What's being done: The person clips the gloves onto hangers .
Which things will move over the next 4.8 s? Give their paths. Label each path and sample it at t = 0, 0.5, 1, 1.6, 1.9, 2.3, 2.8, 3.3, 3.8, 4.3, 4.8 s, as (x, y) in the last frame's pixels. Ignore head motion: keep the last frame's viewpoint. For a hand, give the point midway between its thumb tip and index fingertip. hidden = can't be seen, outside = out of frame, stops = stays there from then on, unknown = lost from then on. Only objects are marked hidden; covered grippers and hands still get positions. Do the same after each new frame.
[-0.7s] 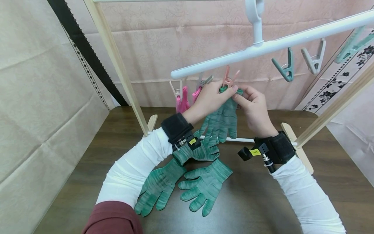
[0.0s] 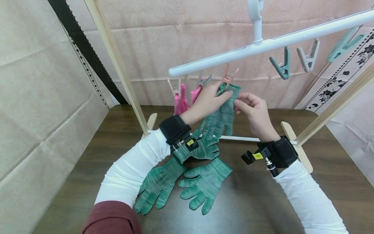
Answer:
green knit glove: (222, 112) (217, 108) (215, 105) (215, 103) (214, 101) (213, 97) (213, 96) (214, 94) (218, 90) stops
white hanger with clips: (258, 47) (252, 47) stops
left hand: (230, 86) (222, 82) (220, 83) (218, 84) (217, 85) (215, 86) (213, 90) (211, 92) (211, 90) (216, 89) (225, 89)
right hand: (234, 100) (231, 117) (227, 136) (226, 151) (225, 156) (224, 161) (222, 162) (222, 164) (221, 164) (222, 165) (224, 166)

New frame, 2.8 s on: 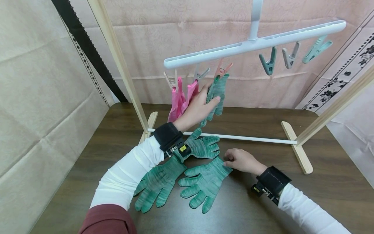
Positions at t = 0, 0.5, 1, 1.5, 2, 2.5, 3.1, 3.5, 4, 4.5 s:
green knit glove: (217, 95) (217, 93) (222, 89) stops
left hand: (215, 89) (213, 91) (213, 89) (218, 89) (227, 88) (231, 88) (235, 89) (238, 89) (246, 87) (251, 84)

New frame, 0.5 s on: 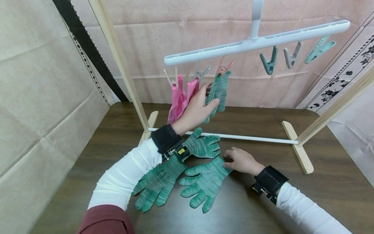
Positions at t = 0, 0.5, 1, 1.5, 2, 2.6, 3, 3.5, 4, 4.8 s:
left hand: (214, 91) (213, 89) (219, 88) (228, 88) (231, 87) (235, 89) (239, 88) (247, 87) (252, 83) (257, 77)

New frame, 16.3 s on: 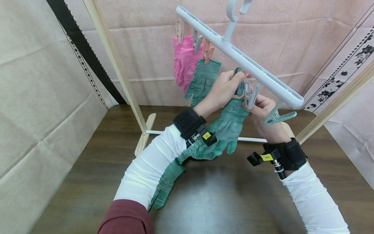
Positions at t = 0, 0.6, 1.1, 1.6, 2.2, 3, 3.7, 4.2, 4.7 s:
green knit glove: (231, 125) (231, 120) (232, 117) (232, 115) (236, 113) (235, 112) (236, 111) stops
white hanger with clips: (226, 47) (226, 47) (226, 46) (226, 46) (232, 47) stops
left hand: (247, 73) (246, 74) (246, 74) (246, 76) (238, 90) (238, 93) (234, 97) (227, 104) (222, 110)
right hand: (242, 98) (244, 90) (245, 88) (243, 87) (245, 91) (248, 102) (246, 104) (245, 111) (243, 115)

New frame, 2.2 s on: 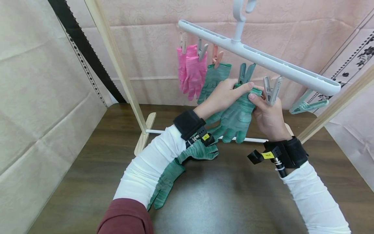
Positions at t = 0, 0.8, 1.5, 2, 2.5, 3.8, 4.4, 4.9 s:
left hand: (241, 90) (241, 93) (237, 98) (230, 104) (224, 110) (202, 131) (192, 141) (189, 146)
right hand: (249, 91) (252, 103) (249, 105) (248, 111) (246, 115) (247, 129) (247, 133) (246, 135)

